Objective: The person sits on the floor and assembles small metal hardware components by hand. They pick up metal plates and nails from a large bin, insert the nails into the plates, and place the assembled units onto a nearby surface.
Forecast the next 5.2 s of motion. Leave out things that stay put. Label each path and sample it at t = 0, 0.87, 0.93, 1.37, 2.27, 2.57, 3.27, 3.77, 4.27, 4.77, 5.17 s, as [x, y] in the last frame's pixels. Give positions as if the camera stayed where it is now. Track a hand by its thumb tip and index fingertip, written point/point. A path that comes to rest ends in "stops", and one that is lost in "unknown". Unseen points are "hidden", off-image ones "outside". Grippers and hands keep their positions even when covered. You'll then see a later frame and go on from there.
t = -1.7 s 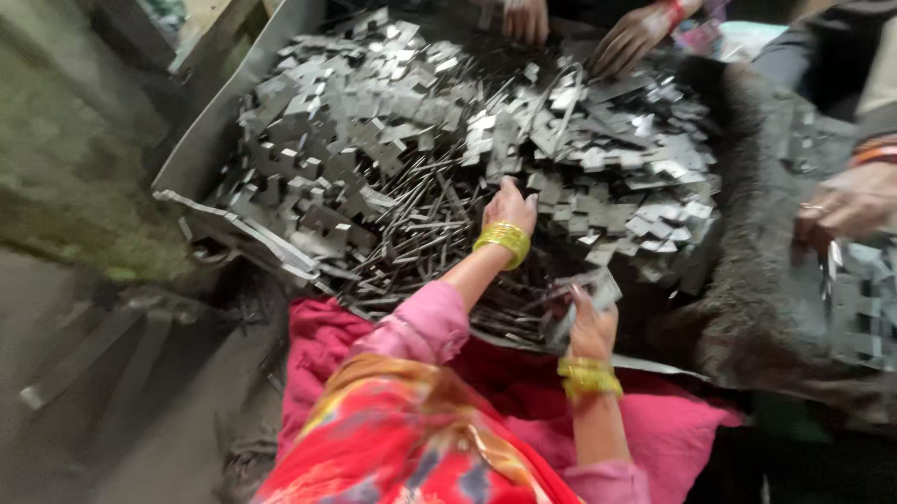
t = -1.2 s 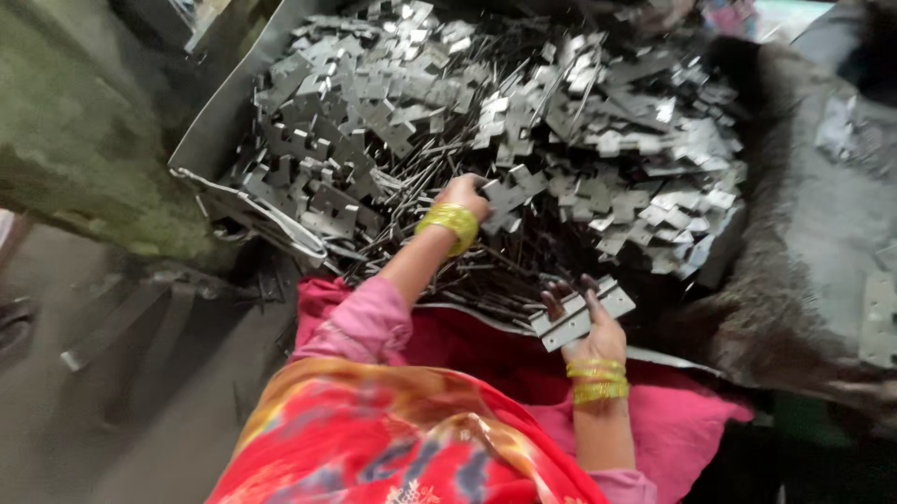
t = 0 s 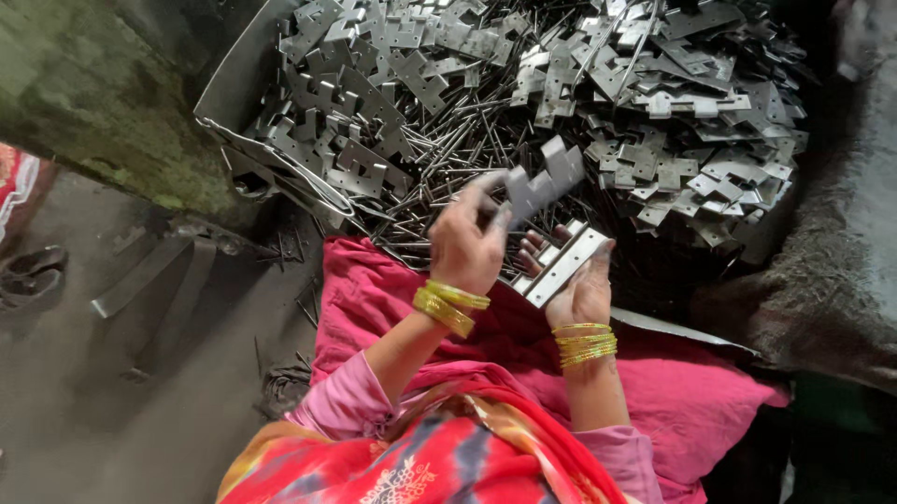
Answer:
notched steel hinge leaf: [563, 266] [516, 296] [519, 296] [791, 230] hidden hidden hidden hidden hidden hidden hidden
notched steel hinge leaf: [540, 182] [513, 286] [521, 284] [806, 227] hidden hidden hidden hidden hidden hidden hidden
steel hinge pin: [556, 259] [520, 278] [531, 276] hidden hidden hidden hidden hidden hidden hidden hidden
notched steel hinge leaf: hidden hidden hidden [360, 160] [522, 235] [527, 236] [548, 240] [539, 233] [529, 227] stops
notched steel hinge leaf: hidden hidden hidden hidden hidden hidden hidden hidden [487, 158] [444, 216] [520, 236]
notched steel hinge leaf: hidden hidden hidden hidden hidden hidden [564, 182] [618, 247] [596, 198] [612, 207] [621, 270]
steel hinge pin: hidden hidden hidden hidden hidden hidden hidden hidden hidden [576, 195] [609, 267]
left hand: [502, 220]/[496, 187] [498, 282]/[506, 269] [483, 254]/[480, 245] [354, 160]/[343, 145] [498, 258]/[481, 214] [485, 255]/[481, 202] [521, 259]/[524, 234] [626, 170]/[611, 148] [484, 164]/[480, 144] [436, 219]/[435, 204] [502, 234]/[504, 218]
right hand: [612, 245]/[560, 234] [533, 295]/[529, 275] [536, 295]/[532, 279] [791, 244]/[828, 251] [562, 246]/[546, 246] [562, 246]/[543, 255] [579, 183]/[581, 190] [617, 233]/[608, 231] [583, 202]/[588, 210] [605, 215]/[617, 218] [637, 245]/[631, 233]

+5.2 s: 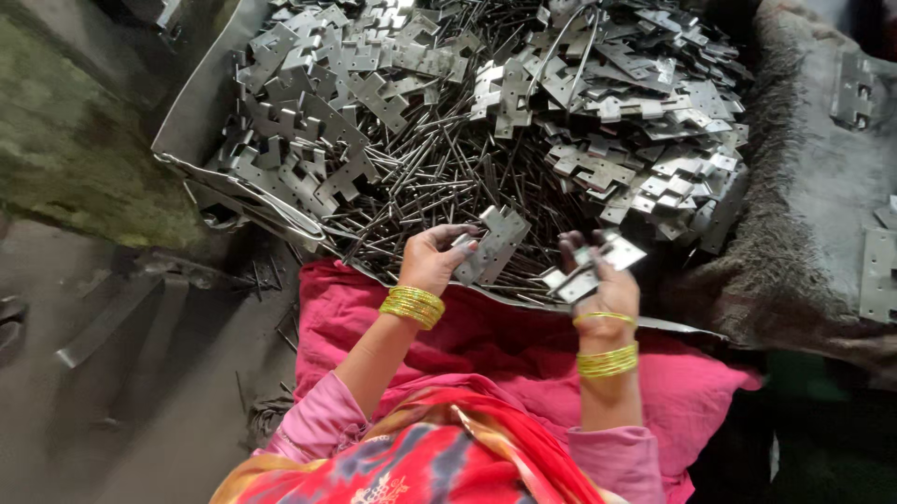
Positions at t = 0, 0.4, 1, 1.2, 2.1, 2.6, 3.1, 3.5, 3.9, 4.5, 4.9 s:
notched steel hinge leaf: [492, 246] [536, 258] [543, 290] [665, 237] hidden hidden hidden hidden hidden hidden hidden
notched steel hinge leaf: [594, 269] [559, 258] [544, 303] [654, 246] hidden hidden hidden hidden hidden hidden hidden
steel hinge pin: [583, 267] [542, 249] [557, 286] hidden hidden hidden hidden hidden hidden hidden hidden
notched steel hinge leaf: hidden hidden hidden hidden [565, 202] [630, 242] [581, 294] [552, 260] [571, 243] [539, 256] [544, 246]
notched steel hinge leaf: hidden hidden hidden hidden hidden hidden [472, 162] [527, 235] [552, 246] [549, 249] [553, 239]
steel hinge pin: hidden hidden hidden hidden hidden [580, 239] [565, 295] [560, 266] [555, 237] hidden hidden
left hand: [474, 247]/[475, 230] [528, 274]/[515, 260] [527, 269]/[516, 263] [476, 233]/[472, 216] [485, 249]/[479, 238] [545, 179]/[533, 188] [471, 162]/[460, 165] [525, 219]/[526, 203] [550, 265]/[542, 251] [387, 141]/[371, 132] [384, 139]/[337, 116]
right hand: [607, 244]/[600, 232] [564, 244]/[546, 239] [567, 300]/[570, 286] [676, 250]/[692, 249] [550, 207]/[551, 203] [606, 247]/[619, 248] [584, 277]/[582, 265] [575, 233]/[546, 222] [563, 239]/[559, 224] [554, 271]/[560, 256] [559, 262]/[569, 247]

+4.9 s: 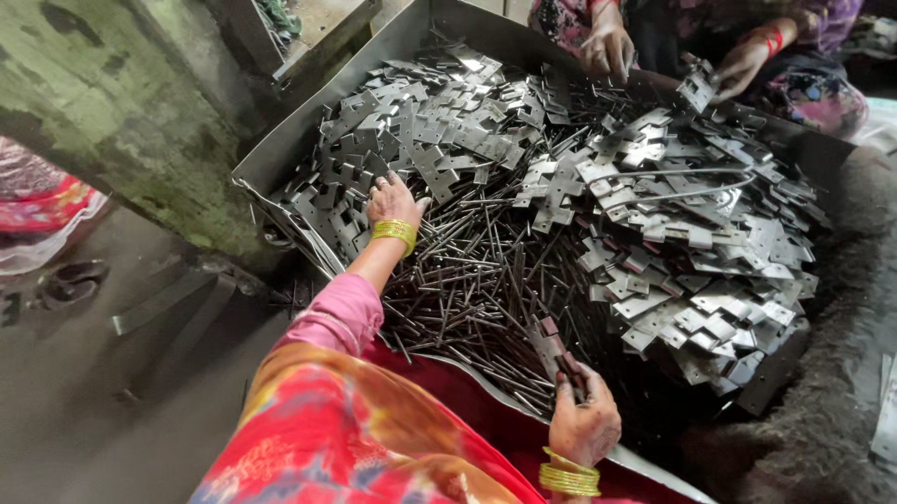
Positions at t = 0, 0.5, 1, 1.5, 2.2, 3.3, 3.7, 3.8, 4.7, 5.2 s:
notched steel hinge leaf: [551, 354] [525, 363] [548, 358] [567, 363] [564, 350] hidden hidden hidden hidden hidden
notched steel hinge leaf: [562, 350] [536, 359] [557, 354] [576, 357] [573, 349] hidden hidden hidden hidden hidden
dark steel hinge leaf: hidden [438, 194] [573, 303] stops
notched steel hinge leaf: hidden hidden hidden hidden hidden hidden hidden [552, 275] [611, 387] [553, 370]
notched steel hinge leaf: hidden hidden hidden hidden hidden hidden hidden hidden [566, 186] [540, 333]
steel hinge pin: hidden hidden hidden hidden hidden hidden hidden hidden [607, 366] [548, 357]
left hand: [425, 202]/[388, 172] [439, 209]/[439, 204] [321, 211]/[327, 203] [397, 241]/[408, 232] [381, 209]/[372, 190] [482, 321]/[476, 294] [462, 343]/[454, 319] [450, 340]/[443, 318] [564, 216]/[564, 218] [524, 321]/[528, 313]
right hand: [563, 377]/[577, 363] [535, 380]/[549, 366] [559, 383]/[574, 375] [568, 382]/[581, 375] [578, 378]/[593, 366] [607, 344]/[593, 327] [565, 290]/[558, 287] [558, 287]/[561, 290] [631, 361]/[618, 351] [583, 347]/[562, 333]

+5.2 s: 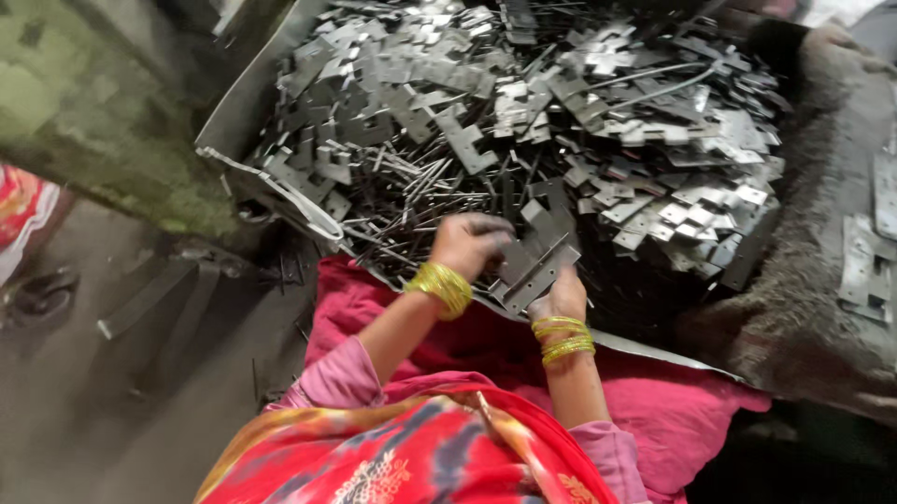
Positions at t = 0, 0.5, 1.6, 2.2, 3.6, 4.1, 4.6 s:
notched steel hinge leaf: [526, 245] [560, 261] hidden hidden hidden hidden hidden
steel hinge pin: [537, 269] [569, 251] hidden hidden hidden hidden hidden
notched steel hinge leaf: hidden hidden [500, 239] [480, 217] [529, 247] [578, 272] [870, 211]
notched steel hinge leaf: hidden hidden [557, 250] [550, 263] [568, 282] [577, 286] [852, 214]
steel hinge pin: hidden hidden hidden hidden [562, 276] [588, 264] hidden
left hand: [509, 235]/[512, 228] [543, 275]/[544, 263] [485, 237]/[487, 245] [463, 212]/[462, 217] [517, 241]/[515, 232] [563, 285]/[561, 279] [550, 171]/[550, 144]
right hand: [568, 254]/[547, 245] [596, 257]/[609, 242] [569, 251]/[557, 243] [573, 255]/[573, 243] [579, 264]/[568, 250] [598, 268]/[621, 248] [837, 235]/[882, 245]

